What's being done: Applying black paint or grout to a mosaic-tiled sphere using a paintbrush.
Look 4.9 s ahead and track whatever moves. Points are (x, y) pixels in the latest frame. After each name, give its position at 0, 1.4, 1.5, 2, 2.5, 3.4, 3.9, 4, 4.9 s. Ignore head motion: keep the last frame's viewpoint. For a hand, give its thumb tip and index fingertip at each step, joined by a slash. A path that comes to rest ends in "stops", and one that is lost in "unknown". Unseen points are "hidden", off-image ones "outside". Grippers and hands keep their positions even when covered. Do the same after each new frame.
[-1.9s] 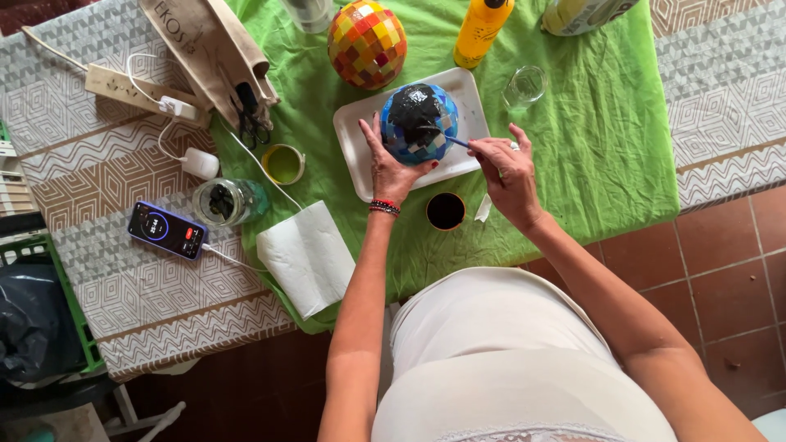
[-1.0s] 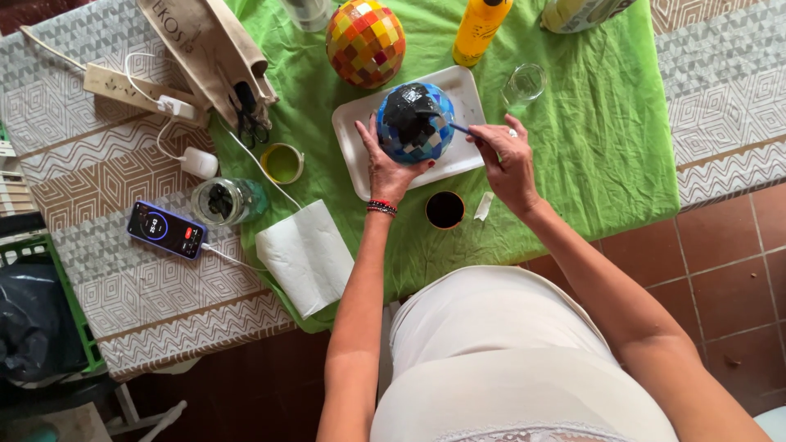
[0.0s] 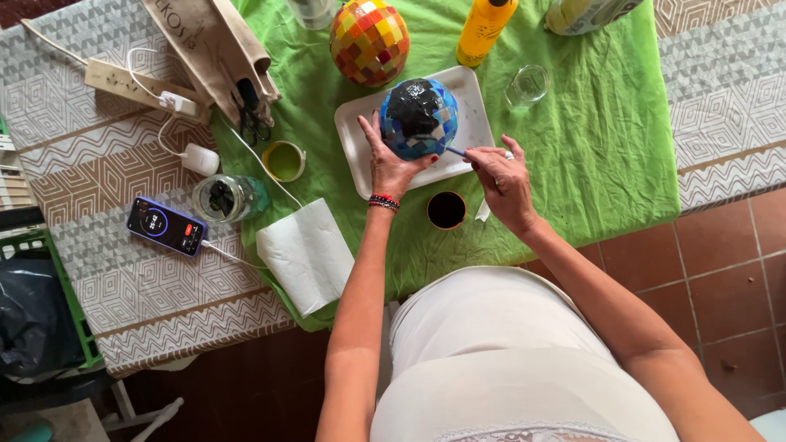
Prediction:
blue-handled spoon applicator: (452, 151) (448, 155) (451, 150) (476, 128) (458, 142) (460, 138) (473, 126) (460, 137) (464, 123)
left hand: (437, 158)/(358, 113) (436, 158)/(358, 113) (435, 159)/(357, 114) (436, 163)/(359, 119) (435, 165)/(358, 119) (429, 173)/(357, 124) stops
right hand: (472, 162)/(463, 151) (469, 174)/(458, 163) (470, 168)/(460, 155) (495, 142)/(488, 130) (473, 153)/(466, 138) (474, 145)/(468, 134) (493, 136)/(484, 125) (476, 144)/(468, 132) (480, 132)/(472, 122)

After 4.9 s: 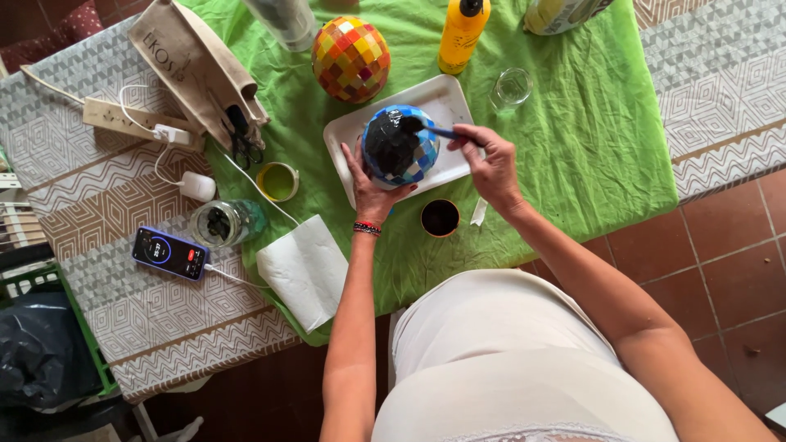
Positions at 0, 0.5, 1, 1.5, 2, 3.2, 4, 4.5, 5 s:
blue-handled spoon applicator: (442, 133) (469, 194) (462, 205) (466, 200) (466, 174) (438, 132) (437, 132) (449, 124) (441, 133)
right hand: (459, 140)/(450, 131) (487, 198)/(482, 188) (473, 209)/(467, 203) (487, 197)/(479, 194) (497, 164)/(488, 162) (461, 133)/(455, 129) (458, 138)/(450, 133) (480, 128)/(474, 123) (469, 141)/(461, 132)

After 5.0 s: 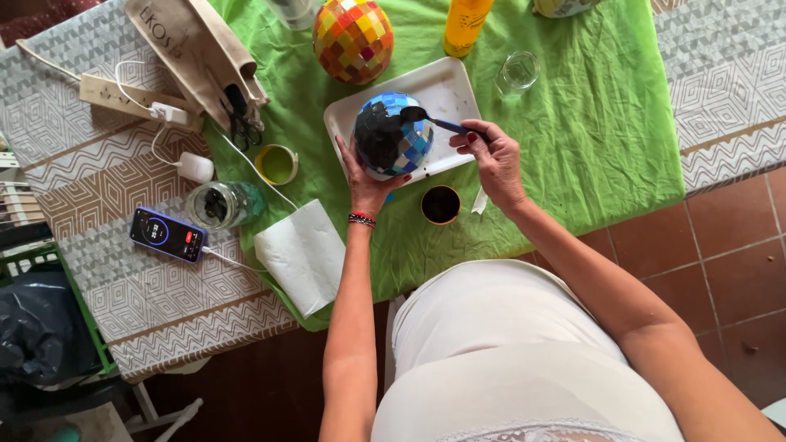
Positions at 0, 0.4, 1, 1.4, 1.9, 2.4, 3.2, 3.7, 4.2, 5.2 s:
blue-handled spoon applicator: (443, 124) (436, 133) (434, 129) (436, 119) (439, 131) (438, 137) (433, 144) (430, 140) (433, 155) (441, 143)
right hand: (471, 132)/(464, 123) (461, 142)/(452, 131) (457, 138)/(449, 127) (461, 130)/(453, 119) (463, 143)/(455, 131) (463, 144)/(453, 133) (456, 154)/(446, 144) (455, 151)/(444, 140) (450, 169)/(445, 159) (465, 155)/(459, 145)

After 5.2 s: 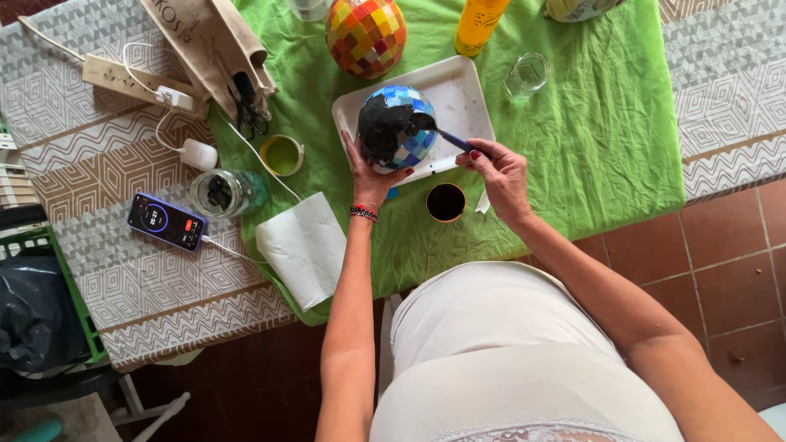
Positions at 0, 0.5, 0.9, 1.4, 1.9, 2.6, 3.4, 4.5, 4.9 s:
blue-handled spoon applicator: (451, 139) (453, 130) (448, 132) (444, 122) (444, 142) (436, 129) (436, 137) stops
right hand: (474, 151)/(468, 141) (475, 145)/(470, 133) (471, 144)/(466, 132) (463, 135)/(455, 124) (464, 158)/(455, 146) (454, 140)/(441, 130) (456, 148)/(444, 139) (457, 144)/(444, 139) (459, 139)/(446, 135)

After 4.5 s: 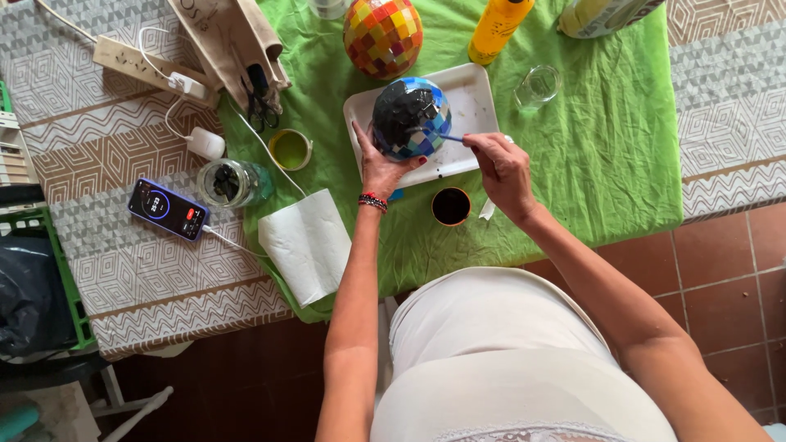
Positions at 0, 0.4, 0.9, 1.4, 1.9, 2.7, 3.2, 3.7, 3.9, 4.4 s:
blue-handled spoon applicator: (451, 139) (453, 133) (453, 138) (452, 134) (464, 122) (459, 123) (439, 142) (442, 140) stops
right hand: (473, 143)/(460, 137) (475, 139)/(463, 134) (477, 141)/(463, 137) (475, 138)/(462, 133) (483, 131)/(476, 122) (474, 140)/(470, 126) (458, 155)/(450, 144) (461, 149)/(452, 140) (463, 148)/(455, 140) (468, 143)/(458, 137)

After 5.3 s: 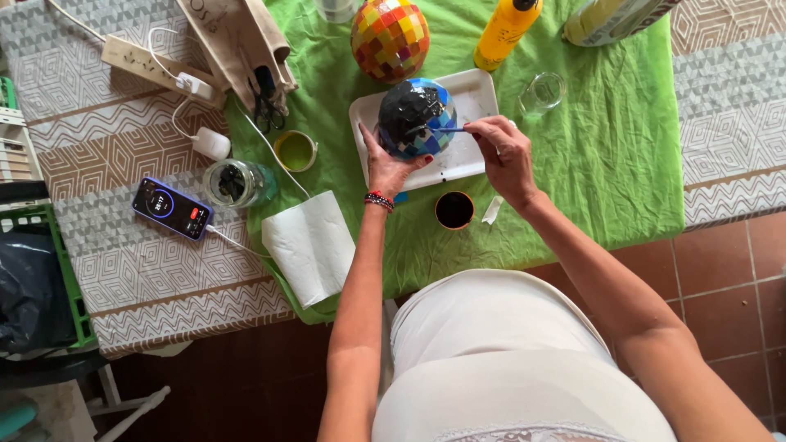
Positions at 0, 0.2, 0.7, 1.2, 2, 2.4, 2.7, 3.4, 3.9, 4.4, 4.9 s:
blue-handled spoon applicator: (451, 130) (453, 130) (453, 130) (458, 130) (459, 130) (459, 133) (460, 133) (461, 137) (480, 119) (492, 97) (479, 96)
left hand: (434, 159)/(361, 119) (434, 159)/(361, 120) (435, 159)/(361, 118) (434, 159)/(361, 119) (434, 159)/(363, 118) (436, 160)/(363, 118) (434, 159)/(361, 119) (436, 158)/(362, 117) (438, 155)/(362, 114) (437, 164)/(370, 112) (431, 170)/(382, 113)
right hand: (475, 131)/(463, 128) (476, 129)/(464, 126) (478, 130)/(463, 129) (483, 131)/(468, 130) (488, 134)/(471, 130) (487, 134)/(470, 131) (485, 136)/(472, 131) (484, 140)/(472, 135) (502, 128)/(497, 117) (515, 113)/(510, 107) (491, 115)/(483, 115)

